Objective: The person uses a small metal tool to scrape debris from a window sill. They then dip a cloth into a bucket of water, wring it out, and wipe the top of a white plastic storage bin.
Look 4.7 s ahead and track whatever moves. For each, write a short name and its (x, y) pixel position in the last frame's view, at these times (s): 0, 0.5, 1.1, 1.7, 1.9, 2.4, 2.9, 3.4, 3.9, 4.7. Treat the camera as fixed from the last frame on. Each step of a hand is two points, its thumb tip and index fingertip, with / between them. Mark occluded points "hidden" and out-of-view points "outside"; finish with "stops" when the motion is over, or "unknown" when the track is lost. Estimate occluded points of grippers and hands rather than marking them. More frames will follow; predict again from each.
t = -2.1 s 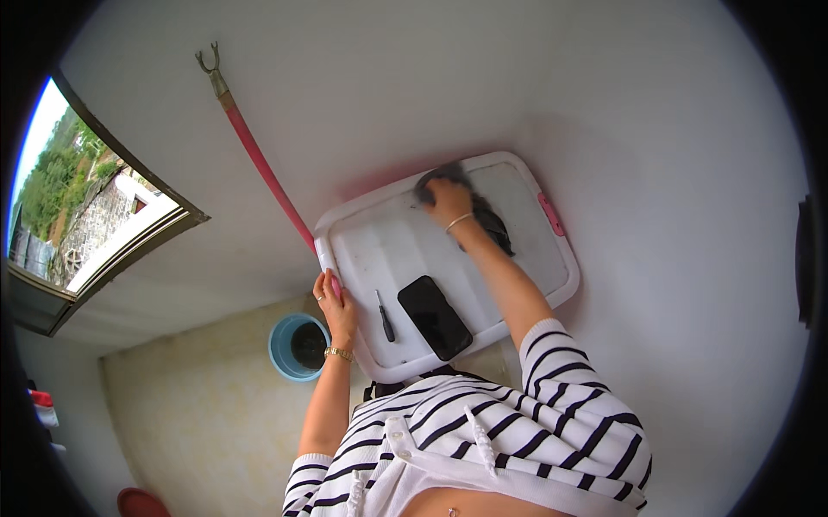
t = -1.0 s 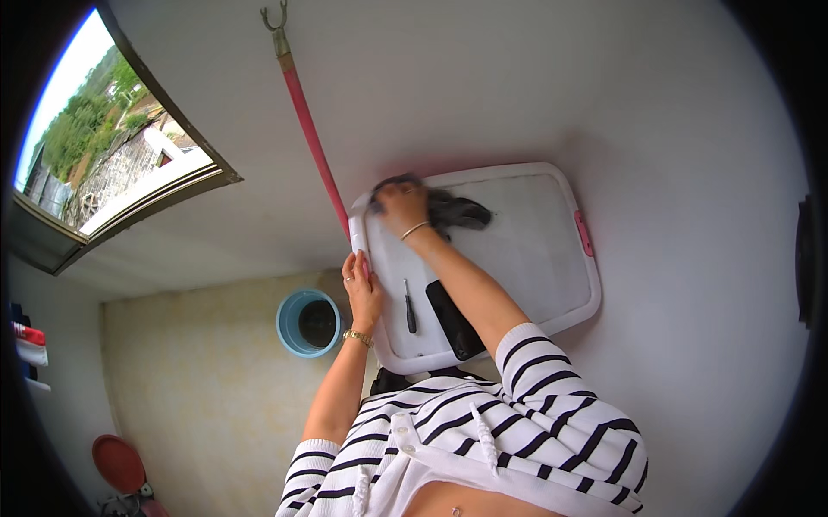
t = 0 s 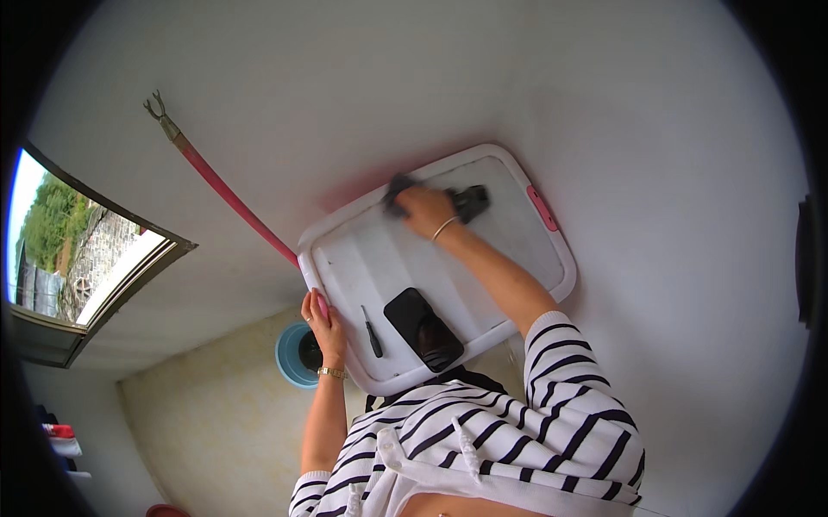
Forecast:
gray cloth: (453, 202) (475, 192) (478, 196) (448, 198) (490, 189) (425, 200) (520, 185) (515, 185) (504, 202) (511, 213)
right hand: (407, 214)/(405, 201) (433, 197)/(437, 181) (467, 159)/(479, 161) (397, 205)/(404, 202) (428, 180)/(438, 181) (372, 224)/(373, 220) (479, 175)/(491, 167) (469, 177)/(468, 168) (495, 173)/(496, 170) (479, 175)/(479, 159)

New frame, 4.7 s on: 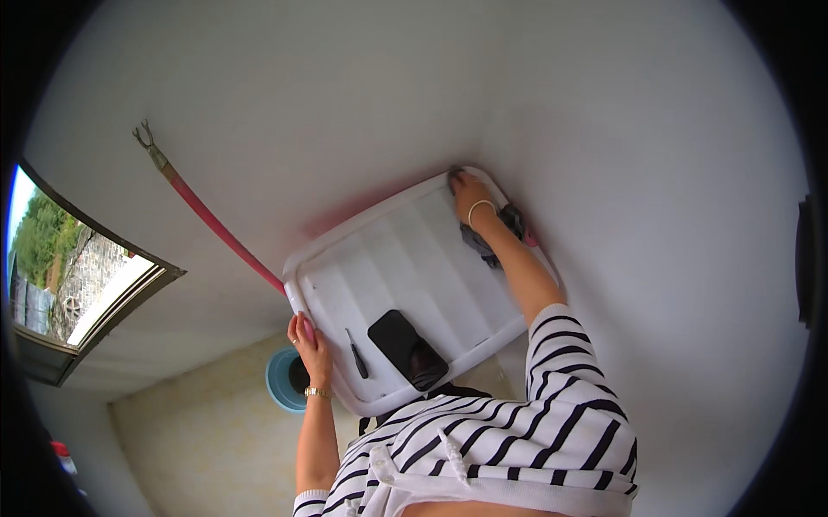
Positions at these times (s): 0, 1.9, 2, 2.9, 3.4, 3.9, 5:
gray cloth: (489, 233) (519, 322) (517, 326) (465, 383) (454, 360) (527, 332) (499, 346)
right hand: (456, 197)/(455, 182) (518, 314)/(530, 299) (519, 312)/(530, 298) (472, 360)/(473, 345) (467, 362)/(463, 354) (494, 343)/(488, 337) (498, 286)/(491, 265)

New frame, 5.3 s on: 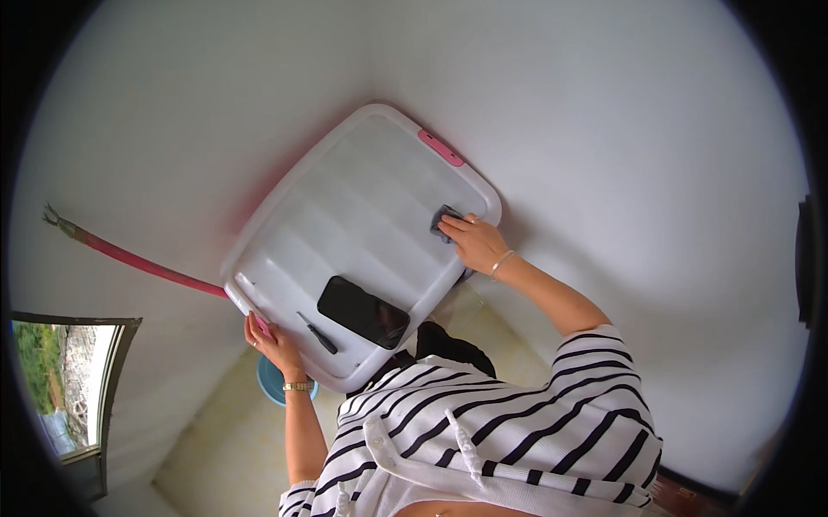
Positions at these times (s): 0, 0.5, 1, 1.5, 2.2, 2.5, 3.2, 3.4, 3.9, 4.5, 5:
gray cloth: (445, 224) (466, 262) (457, 237) (468, 232) (446, 263) (480, 254) (444, 337) (405, 372) (330, 380) (321, 381) (278, 395)
black smartphone: (364, 311) (364, 311) (364, 311) (364, 311) (364, 311) (364, 311) (364, 311) (364, 311) (358, 303) (400, 282) (468, 170)
left hand: (269, 327)/(249, 311) (264, 322)/(245, 306) (267, 323)/(247, 308) (265, 324)/(246, 308) (268, 324)/(247, 310) (269, 323)/(247, 308) (258, 332)/(266, 328) (269, 342)/(268, 324) (290, 392)/(321, 345) (290, 388)/(309, 353) (292, 395)/(278, 378)
right hand: (458, 240)/(440, 223) (450, 191)/(443, 173) (465, 254)/(459, 238) (473, 257)/(463, 232) (444, 275)/(434, 271) (489, 217)/(478, 213) (463, 317)/(449, 318) (398, 366)/(386, 359) (376, 330)/(369, 284) (413, 298)/(410, 252) (471, 194)/(487, 154)

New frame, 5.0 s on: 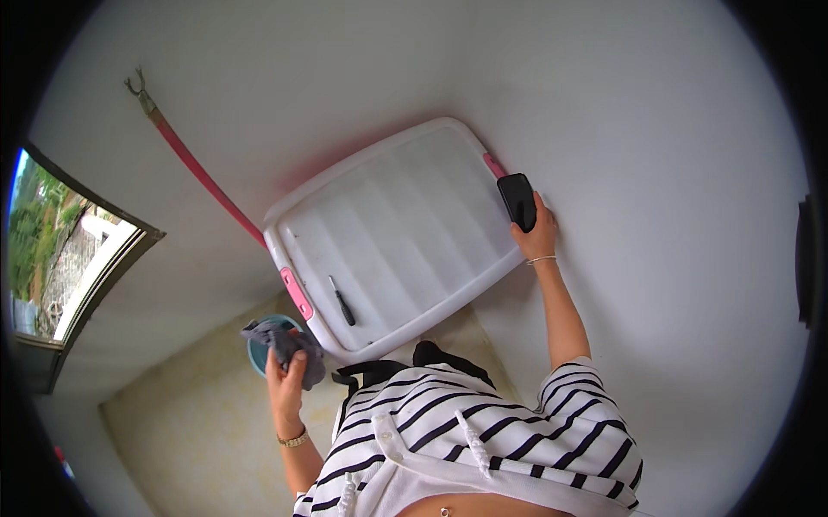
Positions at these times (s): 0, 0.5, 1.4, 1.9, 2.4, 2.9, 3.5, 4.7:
gray cloth: (285, 346) (378, 319) (392, 269) (393, 278) (385, 278) (374, 278) (379, 283) (384, 277)
small black-handled screwdriver: (343, 304) (343, 304) (328, 297) (328, 303) (327, 309) stops
left hand: (299, 350)/(290, 331) (364, 330)/(366, 324) (328, 303)/(324, 297) (326, 309)/(319, 306) stops
right hand: (515, 225)/(538, 193) (387, 331)/(382, 290) (342, 255)/(328, 244) (315, 257)/(305, 242) (315, 241)/(314, 226) (306, 236)/(298, 226) (308, 248)/(300, 245) (320, 229)/(311, 227)

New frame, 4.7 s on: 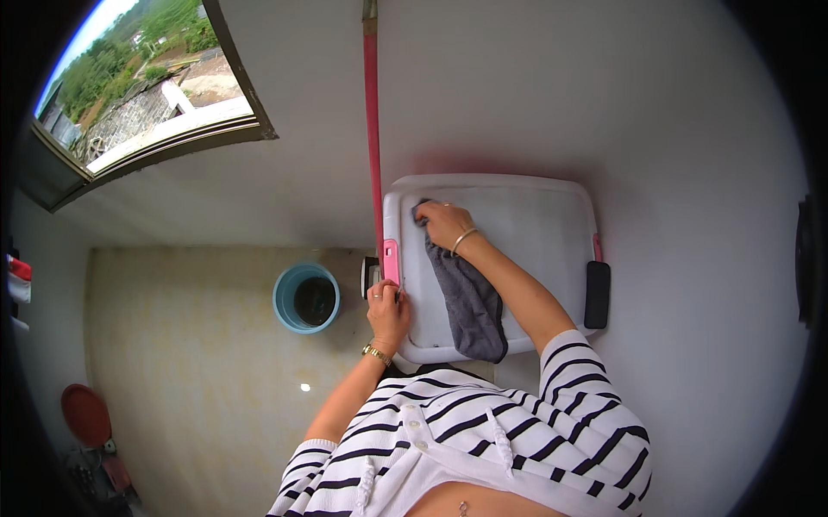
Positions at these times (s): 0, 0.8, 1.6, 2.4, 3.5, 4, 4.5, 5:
gray cloth: (466, 291) (471, 300) (472, 300) (474, 287) (465, 226) (463, 276) (448, 281) (459, 276)
right hand: (432, 219)/(424, 212) (414, 261)/(406, 257) (427, 325)/(415, 318) (479, 312)/(490, 299) (415, 219)/(422, 199) (420, 313)/(412, 300) (460, 300)/(452, 275) (460, 309)/(471, 301)

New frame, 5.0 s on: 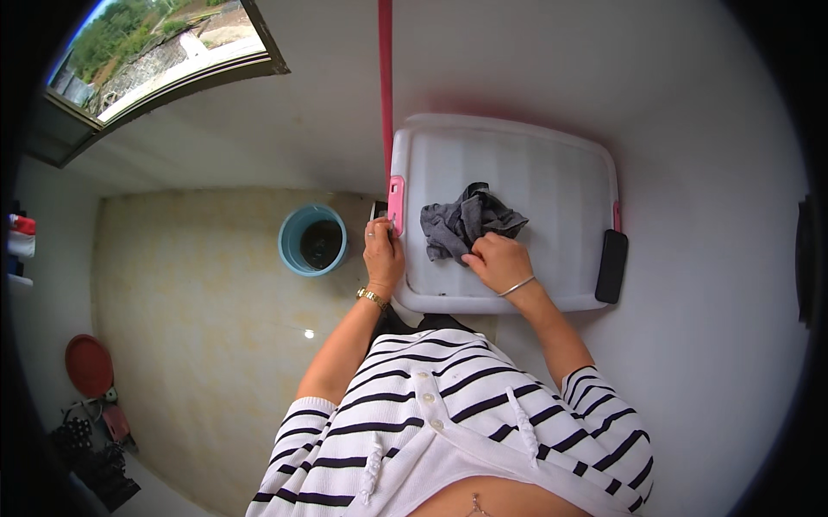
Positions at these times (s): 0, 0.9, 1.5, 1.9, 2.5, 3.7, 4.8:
gray cloth: (468, 224) (501, 220) (478, 209) (477, 210) (458, 234) (463, 228) (459, 236)
right hand: (466, 258)/(479, 251) (519, 181)/(528, 174) (461, 145)/(458, 139) (419, 211)/(412, 205) (430, 293)/(422, 291) (424, 268)/(427, 270) (443, 292)/(443, 288)

